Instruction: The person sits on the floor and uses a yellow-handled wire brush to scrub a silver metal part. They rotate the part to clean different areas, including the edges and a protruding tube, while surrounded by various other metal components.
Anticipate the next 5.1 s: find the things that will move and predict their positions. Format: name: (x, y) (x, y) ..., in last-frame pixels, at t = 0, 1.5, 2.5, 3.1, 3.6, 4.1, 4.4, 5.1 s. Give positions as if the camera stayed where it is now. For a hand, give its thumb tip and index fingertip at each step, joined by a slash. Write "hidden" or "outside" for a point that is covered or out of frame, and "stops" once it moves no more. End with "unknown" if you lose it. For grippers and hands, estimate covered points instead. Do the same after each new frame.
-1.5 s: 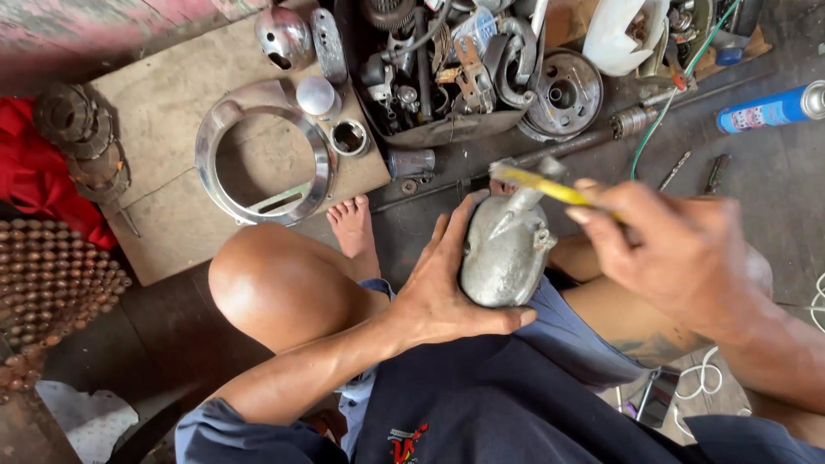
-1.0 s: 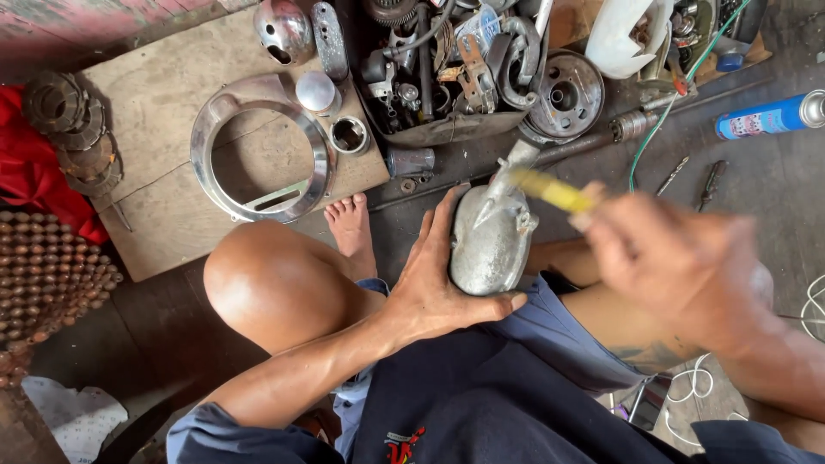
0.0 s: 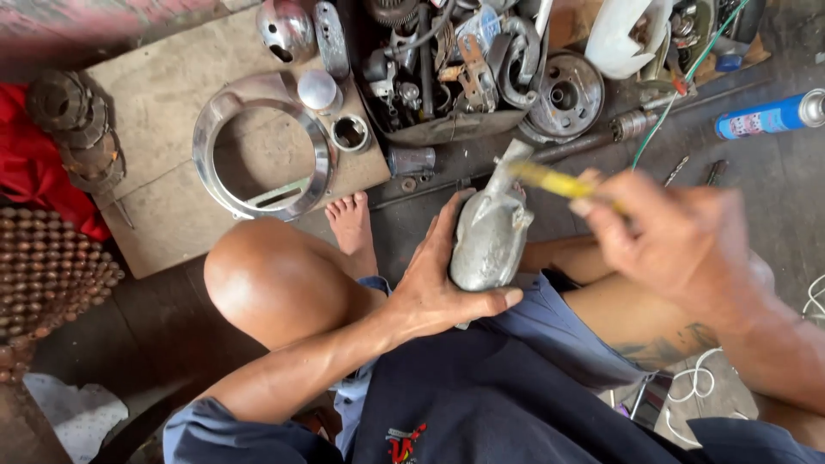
yellow-handled wire brush: (580, 191) (599, 210) (603, 212) (611, 185) (593, 206) (567, 227) (585, 211) (587, 231)
round silver metal cover with protruding tube: (489, 236) (489, 249) (483, 246) (484, 245) (484, 249) stops
left hand: (511, 291)/(469, 189) (505, 321)/(483, 189) (497, 319)/(476, 184) (498, 311)/(489, 195) (501, 310)/(491, 197) (486, 314)/(495, 205) (486, 317)/(494, 205) (494, 315)/(487, 205)
right hand: (566, 215)/(586, 211) (621, 211)/(621, 228) (612, 228)/(611, 220) (611, 212)/(618, 212) (592, 226)/(604, 229) (592, 226)/(602, 229) (599, 220)/(609, 223) (610, 237)/(620, 247)

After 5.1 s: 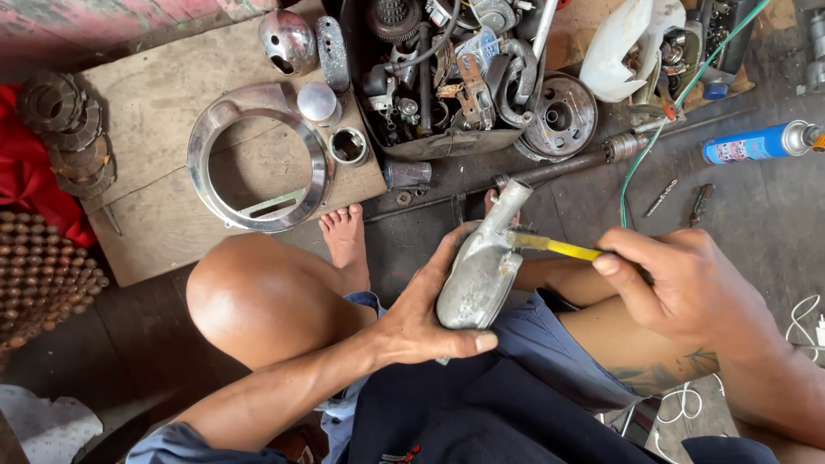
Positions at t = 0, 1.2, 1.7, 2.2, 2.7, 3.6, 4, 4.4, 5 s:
yellow-handled wire brush: (583, 254) (566, 249) (589, 210) (554, 237) (570, 223) (549, 233) (549, 232) (561, 225) (544, 245)
left hand: (492, 337)/(485, 225) (483, 333)/(498, 232) (488, 329)/(489, 220) (493, 327)/(484, 215) (492, 325)/(476, 214) (493, 323)/(473, 209) (494, 321)/(473, 210) (500, 326)/(475, 207) (503, 333)/(473, 206)
right hand: (606, 260)/(615, 270) (588, 252)/(599, 260) (588, 242)/(598, 251) (577, 242)/(587, 250) (586, 238)/(593, 236) (575, 242)/(590, 245) (570, 246)/(584, 241) (580, 238)/(595, 237) (571, 254)/(585, 251)

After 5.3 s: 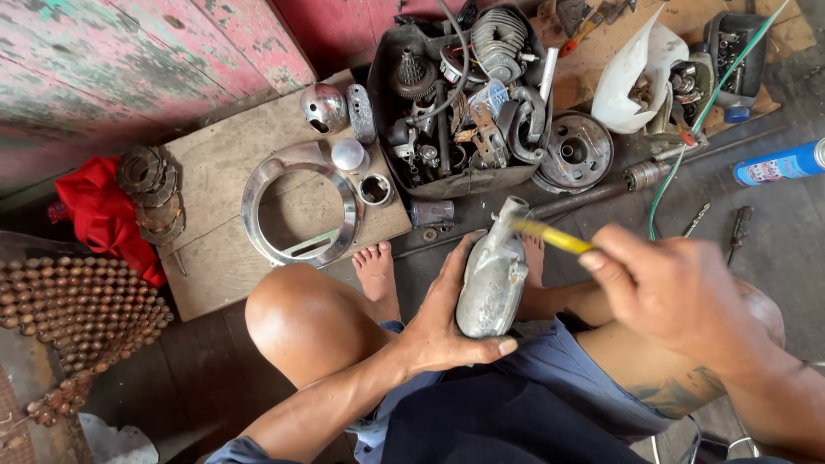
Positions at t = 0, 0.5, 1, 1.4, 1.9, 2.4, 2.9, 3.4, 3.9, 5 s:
yellow-handled wire brush: (575, 245) (547, 269) (615, 247) (570, 257) (578, 239) (554, 268) (577, 215) (592, 207) (576, 219) (614, 259)
round silver metal cover with protruding tube: (491, 284) (488, 286) (499, 284) (489, 272) (490, 271) (492, 272) (510, 280) (527, 285) (533, 321) (482, 285)
left hand: (510, 346)/(476, 234) (510, 345)/(472, 233) (519, 355)/(480, 227) (517, 334)/(458, 218) (519, 332)/(456, 219) (522, 331)/(456, 218) (534, 344)/(478, 225) (491, 275)/(480, 230) (528, 315)/(518, 298) (482, 276)/(477, 250)
right hand: (585, 266)/(601, 266) (574, 277)/(591, 276) (633, 262)/(643, 270) (587, 265)/(606, 269) (578, 268)/(602, 272) (579, 274)/(599, 274) (565, 242)/(578, 252) (587, 239)/(571, 234) (573, 248)/(556, 239) (620, 267)/(632, 269)

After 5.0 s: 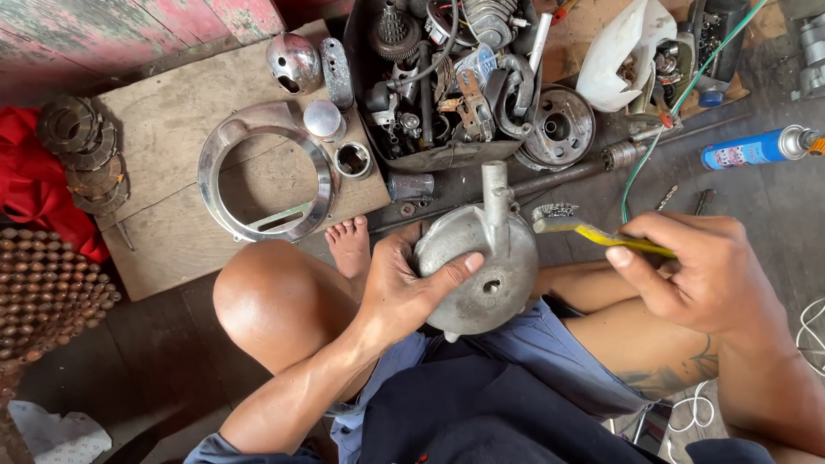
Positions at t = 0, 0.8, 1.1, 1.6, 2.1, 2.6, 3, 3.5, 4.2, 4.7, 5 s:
yellow-handled wire brush: (611, 240) (611, 246) (629, 242) (615, 241) (585, 252) (583, 252) (588, 254) (584, 254) (596, 236) (617, 206) (625, 227)
round silver metal cover with protruding tube: (478, 267) (484, 268) (477, 262) (487, 265) (493, 281) (492, 284) (492, 283) (494, 287) (485, 287) (477, 279) (469, 268)
left hand: (480, 258)/(472, 229) (498, 280)/(456, 277) (484, 262)/(459, 252) (492, 272)/(454, 269) (496, 281)/(469, 275) (499, 288)/(466, 281) (497, 291)/(458, 284) (498, 290)/(466, 281) (482, 261)/(487, 245) (478, 254)/(480, 239) (483, 277)/(453, 270)
right hand: (617, 249)/(628, 251) (623, 253)/(632, 249) (645, 244)/(657, 241) (624, 242)/(635, 241) (596, 249)/(605, 241) (592, 246)/(603, 244) (601, 252)/(611, 244) (596, 242)/(610, 244) (611, 241)/(621, 241) (625, 213)/(649, 248) (638, 234)/(646, 226)

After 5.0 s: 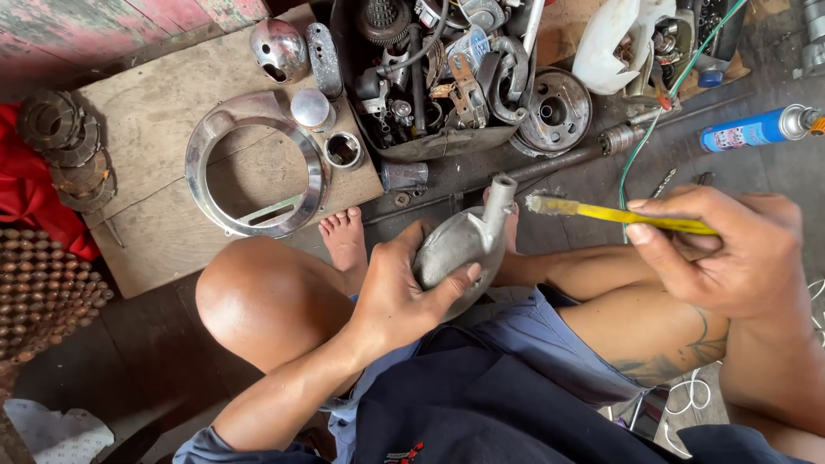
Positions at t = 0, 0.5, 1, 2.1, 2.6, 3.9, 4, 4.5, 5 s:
yellow-handled wire brush: (621, 217) (604, 234) (639, 231) (569, 189) (558, 203) (596, 226) (596, 233) (561, 237) (578, 233)
round silver metal cover with protruding tube: (462, 260) (469, 275) (472, 271) (497, 300) (492, 285) (465, 277) (466, 278) (470, 287) (462, 282)
left hand: (475, 269)/(444, 262) (479, 281)/(441, 276) (483, 285)/(442, 278) (501, 302)/(491, 281) (506, 298)/(463, 291) (474, 280)/(438, 278) (474, 281)/(438, 279) (481, 296)/(445, 289) (473, 285)/(443, 281)
right hand: (634, 223)/(643, 215) (610, 234)/(628, 240) (652, 235)/(665, 225) (554, 257)/(554, 198) (549, 249)/(539, 205) (609, 229)/(621, 224) (603, 238)/(616, 227) (582, 238)/(590, 226) (602, 227)/(609, 222)

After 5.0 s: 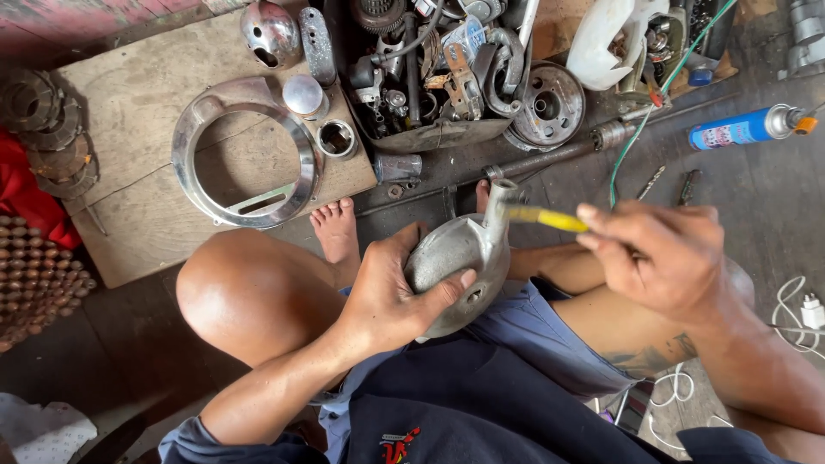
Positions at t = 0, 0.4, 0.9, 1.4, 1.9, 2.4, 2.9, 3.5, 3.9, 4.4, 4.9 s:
yellow-handled wire brush: (575, 224) (584, 229) (520, 235) (507, 218) (503, 211) (583, 188) (574, 202) (549, 250) (549, 247) (544, 234) (548, 230)
round silver metal cover with protruding tube: (459, 272) (456, 269) (441, 237) (434, 200) (472, 225) (487, 244) (502, 261) (461, 226) (453, 220) (461, 220) (468, 218)
left hand: (471, 275)/(440, 270) (463, 262)/(453, 246) (458, 243)/(436, 221) (465, 222)/(421, 237) (488, 239)/(447, 244) (449, 271)/(446, 226) (516, 312)/(492, 269) (476, 265)/(461, 229) (473, 259)/(455, 219) (477, 253)/(452, 214) (482, 257)/(458, 213)
right hand: (599, 219)/(606, 214) (604, 216)/(611, 208) (544, 255)/(554, 248) (534, 251)/(527, 221) (532, 242)/(531, 224) (583, 243)/(588, 196) (564, 255)/(562, 216) (576, 264)/(575, 255) (574, 253)/(575, 250) (568, 249)/(569, 245) (563, 249)/(571, 239)

